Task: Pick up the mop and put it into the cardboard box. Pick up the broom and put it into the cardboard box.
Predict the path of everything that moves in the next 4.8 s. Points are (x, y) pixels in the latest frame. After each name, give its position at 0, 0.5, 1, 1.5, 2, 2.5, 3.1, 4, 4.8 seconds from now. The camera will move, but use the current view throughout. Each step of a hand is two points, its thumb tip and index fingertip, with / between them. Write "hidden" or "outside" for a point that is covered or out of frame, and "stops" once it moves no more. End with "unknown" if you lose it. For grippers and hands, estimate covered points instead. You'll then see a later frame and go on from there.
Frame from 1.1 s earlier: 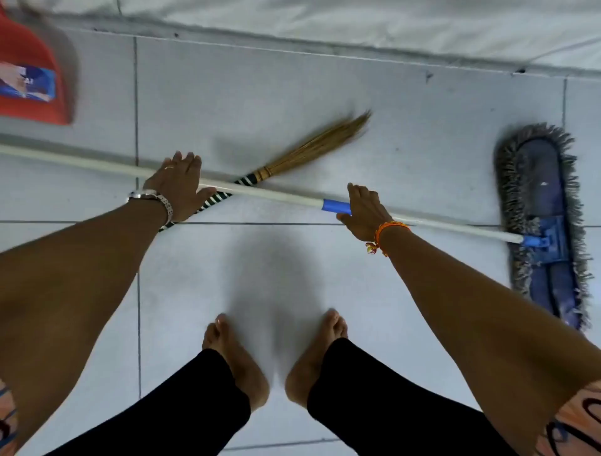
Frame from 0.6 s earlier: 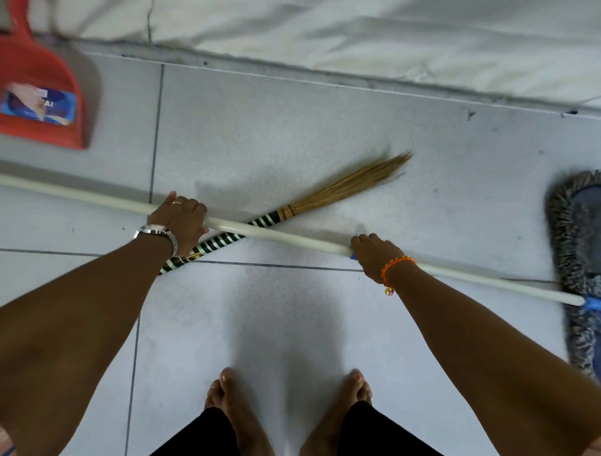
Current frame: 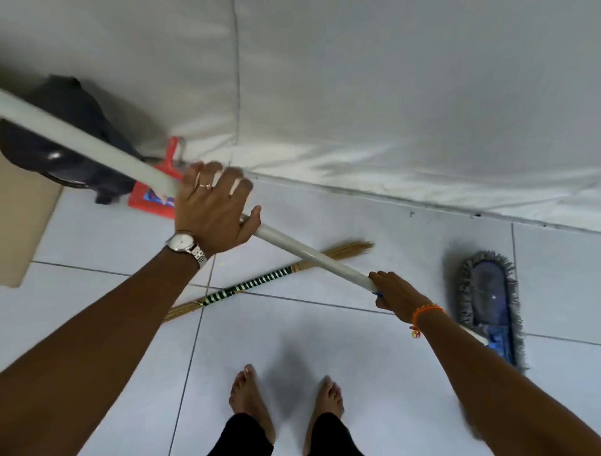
blue flat mop with white handle: (377, 289) (440, 199) hidden hidden hidden outside outside outside outside
right hand: (379, 297)/(374, 286) (362, 219)/(370, 201) outside outside outside outside outside outside (92, 332)/(140, 287)

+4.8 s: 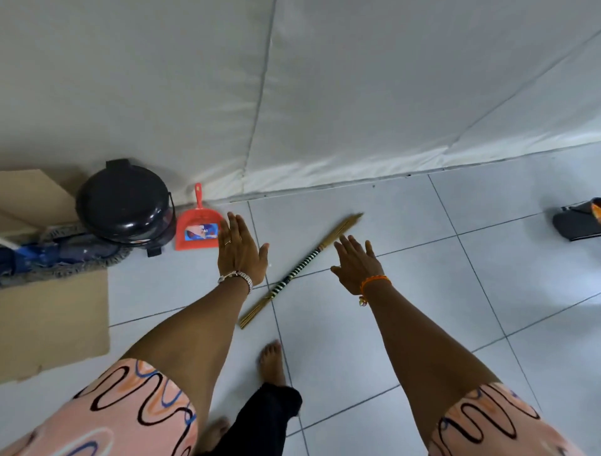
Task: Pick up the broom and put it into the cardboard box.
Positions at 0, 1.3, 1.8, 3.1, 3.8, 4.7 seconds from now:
straw broom with striped handle: (300, 267) (297, 271) (297, 230) outside outside outside
left hand: (267, 244)/(238, 219) (268, 297)/(268, 289) (267, 216)/(244, 208) unknown
right hand: (333, 264)/(339, 239) (314, 260)/(309, 258) (322, 238)/(318, 234) outside outside outside

